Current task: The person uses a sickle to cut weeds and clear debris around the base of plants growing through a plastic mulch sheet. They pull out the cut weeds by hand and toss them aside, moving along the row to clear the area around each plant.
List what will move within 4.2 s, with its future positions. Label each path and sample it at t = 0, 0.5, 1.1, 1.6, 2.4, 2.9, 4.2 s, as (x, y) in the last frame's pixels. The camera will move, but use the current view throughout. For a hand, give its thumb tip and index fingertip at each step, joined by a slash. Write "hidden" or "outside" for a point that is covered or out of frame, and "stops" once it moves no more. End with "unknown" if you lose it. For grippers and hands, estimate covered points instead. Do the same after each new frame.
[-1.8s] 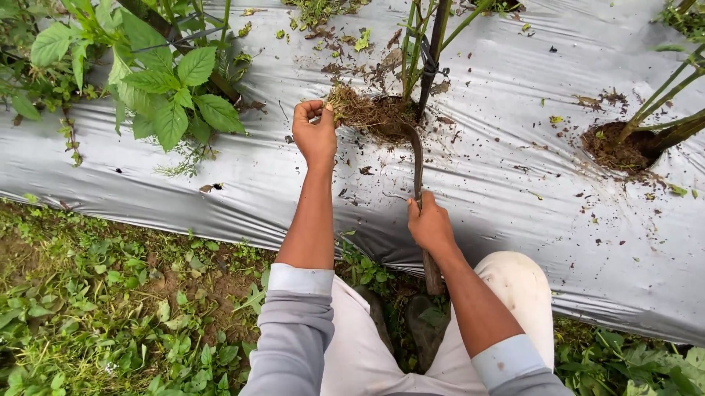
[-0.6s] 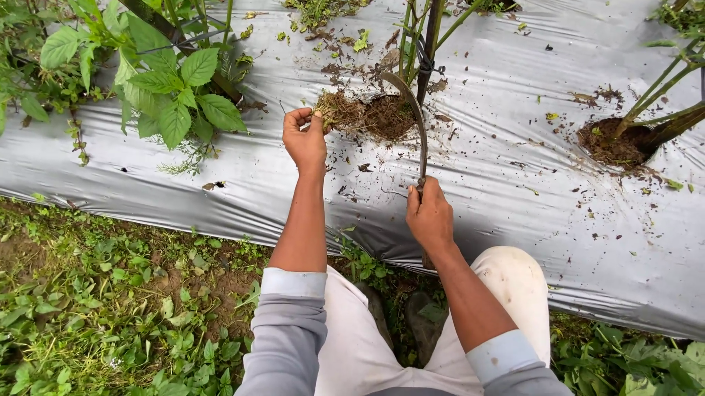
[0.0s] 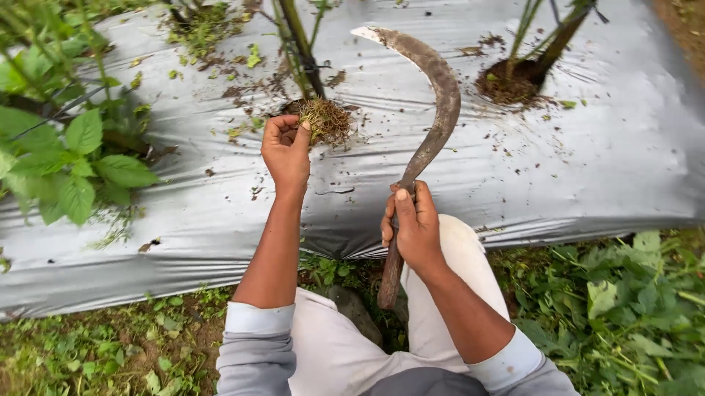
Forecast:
curved sickle with wooden handle: (424, 154) (584, 196) (475, 184) (436, 140) (340, 226) (350, 239) (334, 226)
weed clump with roots and soil: (323, 121) (597, 222) (629, 291) stops
left hand: (304, 126)/(296, 122) (615, 222)/(622, 169) (387, 248)/(394, 221) (289, 267)/(288, 255) (348, 276)/(336, 282) (345, 286)/(349, 290) (293, 276)/(271, 295)
right hand: (404, 191)/(392, 192) (537, 269)/(504, 258) (448, 225)/(432, 221) (419, 175)/(408, 175) (362, 235)/(373, 224) (375, 248)/(387, 237) (356, 237)/(369, 225)

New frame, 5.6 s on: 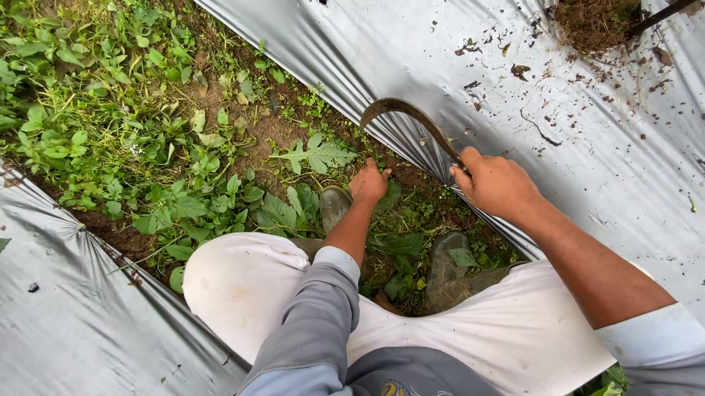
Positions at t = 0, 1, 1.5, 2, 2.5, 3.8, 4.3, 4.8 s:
curved sickle with wooden handle: (443, 143) (421, 97) (369, 96) (358, 96) (364, 98) (379, 100) (387, 106) (382, 108)
left hand: (388, 172)/(370, 163) (323, 104)/(301, 91) (318, 107)/(317, 108) (298, 131)/(298, 135) (317, 107)/(311, 112) (358, 129)/(339, 131) (330, 139)/(334, 146) (309, 122)/(303, 125)
right hand: (454, 170)/(469, 173) (424, 129)/(444, 131) (377, 119)/(393, 121) (364, 126)/(381, 127) (369, 124)/(387, 124) (386, 124)/(400, 120) (395, 136)/(412, 134) (388, 135)/(405, 134)

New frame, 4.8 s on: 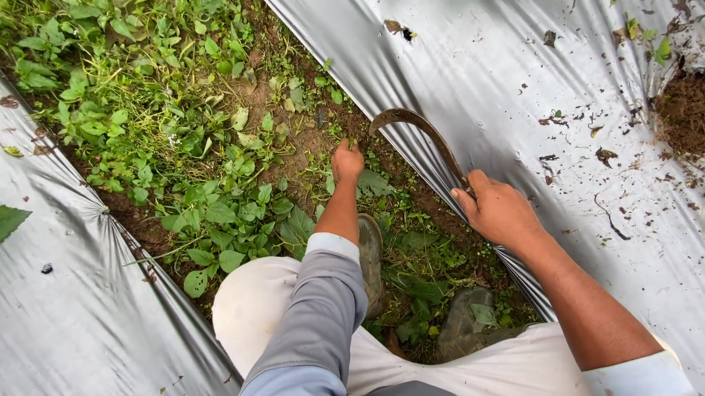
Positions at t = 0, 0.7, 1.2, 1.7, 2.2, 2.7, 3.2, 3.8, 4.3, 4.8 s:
curved sickle with wooden handle: (453, 163) (452, 164) (457, 168) (479, 171) (516, 193) (566, 213) (612, 235) (611, 239) (630, 261) (630, 269)
left hand: (357, 145)/(348, 145) (356, 162)/(357, 165) (355, 163)/(355, 166) (418, 184)/(407, 190) (442, 204)/(432, 207) (452, 215)/(440, 221) (476, 259)/(449, 260) (500, 287)/(478, 290) (466, 276)/(461, 281) (516, 297)/(498, 300)
right hand: (454, 193)/(471, 194) (456, 196)/(472, 198) (464, 199)/(477, 196) (482, 204)/(496, 203) (516, 224)/(526, 218) (562, 245)/(570, 240) (600, 268)/(625, 269) (600, 278)/(625, 279) (634, 303)/(636, 294) (633, 308)/(637, 296)

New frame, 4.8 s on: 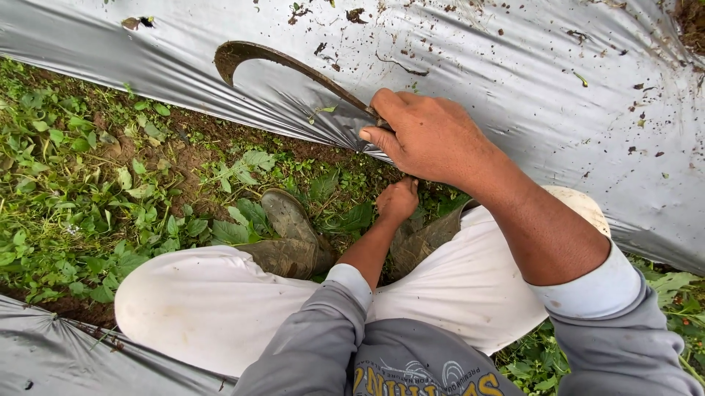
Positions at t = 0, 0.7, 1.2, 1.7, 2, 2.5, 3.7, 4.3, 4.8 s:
curved sickle with wooden handle: (347, 97) (339, 99) (333, 99) (331, 100) (330, 95) (322, 72) outside outside outside
left hand: (416, 178)/(411, 189) (406, 175)/(403, 181) (347, 167)/(331, 171) (330, 189)/(327, 185) (335, 183)/(323, 186) (198, 151)/(191, 151) (194, 157)/(191, 145) (145, 230)/(87, 188) (191, 328)/(175, 321)
right hand: (366, 128)/(381, 115) (360, 133)/(376, 122) (351, 132)/(366, 119) (348, 129)/(364, 118) (352, 129)/(368, 116) (351, 133)/(343, 56) outside (12, 279)/outside (46, 252)/(27, 227)

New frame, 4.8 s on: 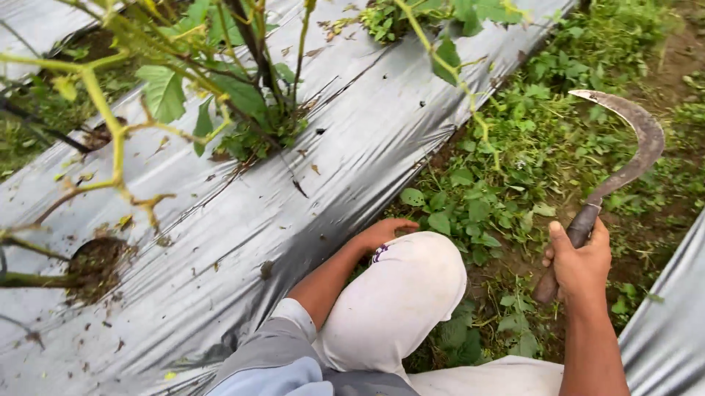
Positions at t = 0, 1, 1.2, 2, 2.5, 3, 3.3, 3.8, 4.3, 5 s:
curved sickle with wooden handle: (611, 185) (470, 141) (456, 138) (366, 147) (337, 152) (335, 158) (338, 160) (334, 169) (396, 136) (420, 154)
left hand: (413, 245)/(420, 226) (256, 73)/(262, 25) (258, 68)/(268, 24) unknown
right hand: (556, 223)/(580, 215) (449, 197)/(473, 174) (434, 189)/(456, 165) (336, 176)/(346, 171) (336, 188)/(341, 184) (336, 194)/(344, 189) (340, 193)/(347, 190) (336, 202)/(346, 196) (375, 183)/(386, 184) (398, 202)/(407, 202)

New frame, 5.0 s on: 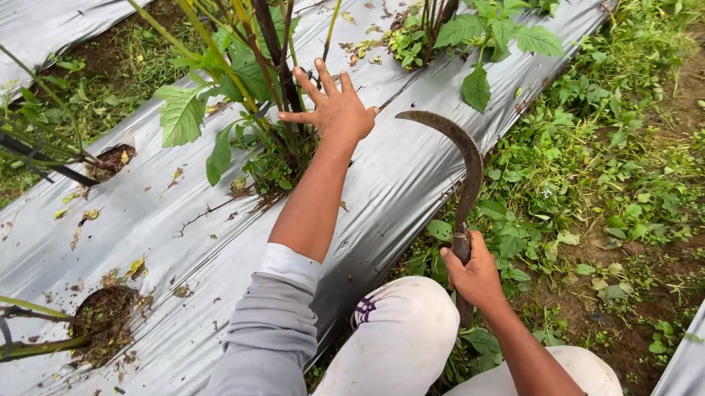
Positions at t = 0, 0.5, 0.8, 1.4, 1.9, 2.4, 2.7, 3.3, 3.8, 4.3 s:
curved sickle with wooden handle: (467, 200) (480, 222) (498, 230) (649, 254) outside outside outside (589, 296) (586, 305) (599, 299)
long thin green-brown stem: (331, 31) (322, 23) (397, 41) (609, 95) (550, 124) (535, 117) (478, 256) (466, 164) (467, 174) (533, 133)
left hand: (374, 110)/(342, 72) (315, 70)/(306, 53) outside (612, 65)/(608, 65) (553, 167)/(561, 166) (515, 158)/(519, 161) (485, 266)/(496, 278) (492, 188)/(492, 194) (500, 193)/(498, 192) (551, 125)/(535, 160)
right hand: (444, 252)/(454, 252) (467, 268)/(474, 262) (481, 273)/(487, 267) (583, 284)/(591, 287) outside outside (687, 366)/outside (577, 327)/(595, 335) (563, 334)/(570, 342) (566, 318)/(582, 326)

